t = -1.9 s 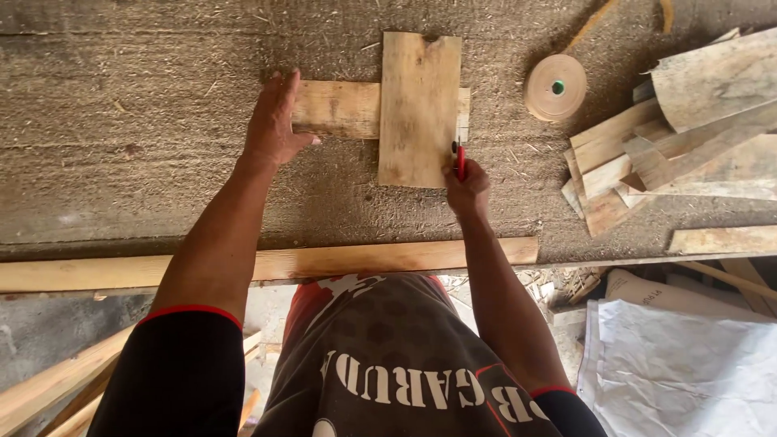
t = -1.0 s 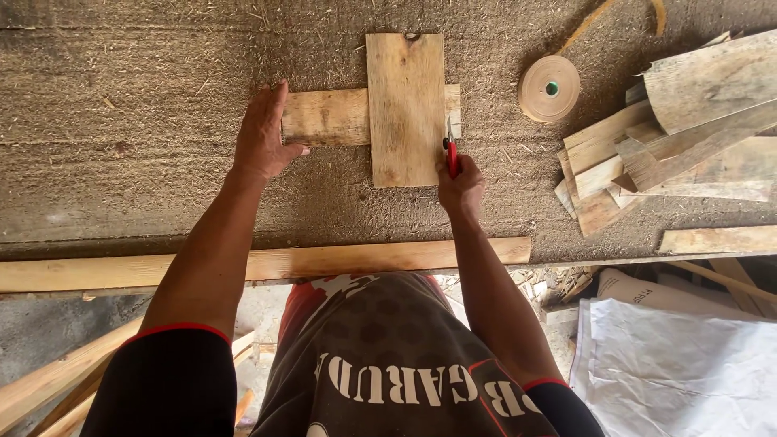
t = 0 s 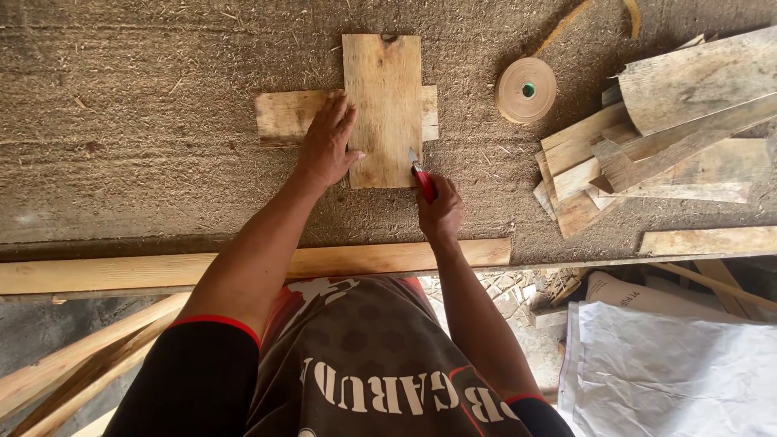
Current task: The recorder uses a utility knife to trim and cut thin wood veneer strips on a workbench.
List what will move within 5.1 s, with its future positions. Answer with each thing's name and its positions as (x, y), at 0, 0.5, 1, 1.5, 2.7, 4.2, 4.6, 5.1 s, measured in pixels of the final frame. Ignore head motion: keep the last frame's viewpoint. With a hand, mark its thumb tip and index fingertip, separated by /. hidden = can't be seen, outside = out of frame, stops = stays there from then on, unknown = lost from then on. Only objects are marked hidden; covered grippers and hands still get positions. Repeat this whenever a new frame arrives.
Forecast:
red utility knife: (422, 178) (421, 179) (459, 184) (468, 188) (422, 180) (444, 180) (454, 151) (444, 166)
left hand: (363, 156)/(353, 100) (361, 157)/(352, 101) (317, 151)/(297, 89) (306, 151)/(289, 84) (350, 182)/(349, 135) (371, 159)/(369, 125) (403, 179)/(416, 118) (404, 180)/(416, 116)
right hand: (414, 188)/(425, 181) (414, 187)/(425, 183) (440, 187)/(448, 184) (449, 190)/(459, 187) (413, 188)/(425, 174) (433, 185)/(446, 174) (448, 171)/(454, 145) (411, 196)/(423, 170)

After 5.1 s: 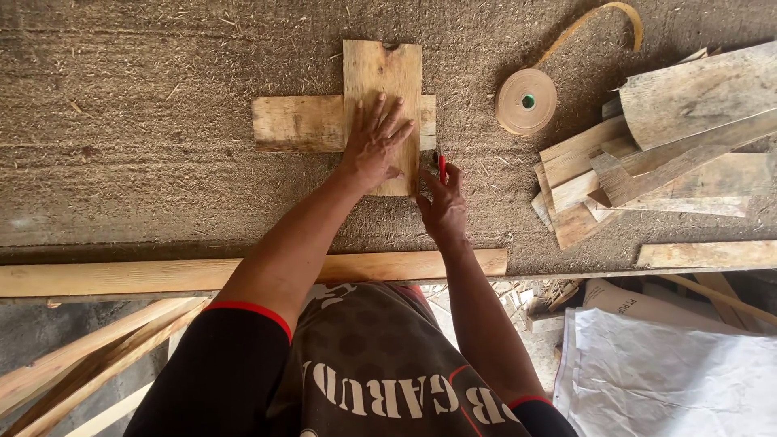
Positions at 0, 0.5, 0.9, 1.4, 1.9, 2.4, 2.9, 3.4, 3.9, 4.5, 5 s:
red utility knife: (442, 166) (442, 167) (436, 145) (424, 128) (420, 129) (419, 143) (420, 157) (420, 171) (436, 144) (427, 114) (425, 140)
left hand: (401, 180)/(415, 116) (401, 179)/(416, 117) (392, 140)/(409, 121) (400, 169)/(415, 106) (396, 164)/(410, 104) (385, 150)/(413, 105) (394, 137)/(417, 104) (396, 139)/(415, 104) (398, 163)/(415, 106) stops
right hand: (408, 196)/(420, 170) (415, 194)/(422, 170) (441, 160)/(435, 133) (431, 143)/(429, 119) (430, 143)/(425, 124) (428, 161)/(422, 139) (428, 176)/(425, 155) (427, 196)/(426, 170) (440, 150)/(436, 137) (436, 124)/(428, 108) (432, 151)/(429, 138)

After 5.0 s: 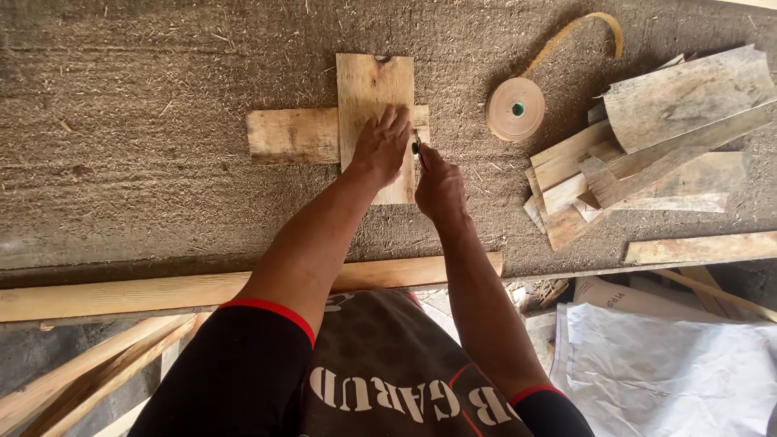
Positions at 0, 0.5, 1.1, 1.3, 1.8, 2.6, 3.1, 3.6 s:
red utility knife: (419, 151) (416, 165) (413, 182) (415, 191) (424, 139) (418, 144) (419, 167) (419, 190)
left hand: (392, 168)/(407, 118) (393, 142)/(388, 144) (397, 141)/(390, 135) (394, 145)/(392, 136) (404, 164)/(400, 130) (398, 153)/(407, 135) (396, 148)/(403, 138) (399, 154)/(408, 130)
right hand: (427, 161)/(423, 148) (423, 174)/(417, 163) (421, 192)/(416, 178) (424, 203)/(418, 188) (430, 149)/(424, 135) (431, 163)/(420, 140) (427, 176)/(422, 165) (429, 201)/(422, 188)

